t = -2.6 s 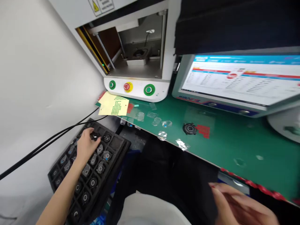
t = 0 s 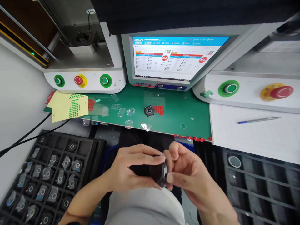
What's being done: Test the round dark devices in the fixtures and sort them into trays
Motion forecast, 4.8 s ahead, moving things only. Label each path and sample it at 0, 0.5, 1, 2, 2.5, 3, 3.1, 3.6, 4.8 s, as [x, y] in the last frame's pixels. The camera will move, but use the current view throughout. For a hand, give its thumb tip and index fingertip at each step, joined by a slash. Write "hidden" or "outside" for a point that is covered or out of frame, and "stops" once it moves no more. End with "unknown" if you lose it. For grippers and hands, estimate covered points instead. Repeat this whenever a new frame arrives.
round black watch-like device: [161, 172] [155, 174] [153, 161] [166, 167] [169, 171] [168, 178] [166, 180] [166, 184] [164, 148]
left hand: [166, 193]/[171, 160] [165, 212]/[168, 162] [151, 161]/[161, 169] [160, 176]/[169, 179] [166, 181]/[174, 174] [171, 187]/[177, 190] [163, 176]/[172, 187] [159, 168]/[174, 182] [187, 125]/[190, 142]
right hand: [164, 177]/[174, 160] [164, 189]/[157, 160] [176, 160]/[164, 154] [163, 168]/[151, 161] [169, 173]/[154, 167] [175, 184]/[162, 164] [166, 197]/[175, 171] [159, 204]/[182, 190] [182, 146]/[204, 138]

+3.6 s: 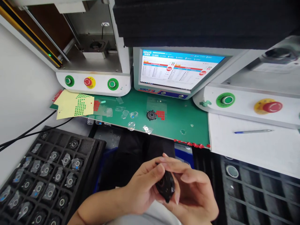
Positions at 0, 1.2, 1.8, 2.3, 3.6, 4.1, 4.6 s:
round black watch-like device: [165, 184] [165, 151] [183, 146] [183, 145] [170, 116] stops
round black watch-like device: [97, 45] hidden hidden hidden [91, 39] hidden hidden
left hand: [163, 162]/[175, 177] [188, 128]/[190, 144] [149, 115]/[154, 111] [153, 116]/[157, 110] [95, 44]/[94, 42] unknown
right hand: [161, 196]/[183, 181] [183, 147]/[204, 140] [205, 140]/[222, 137] [204, 145]/[218, 143] [266, 72]/[259, 87] unknown

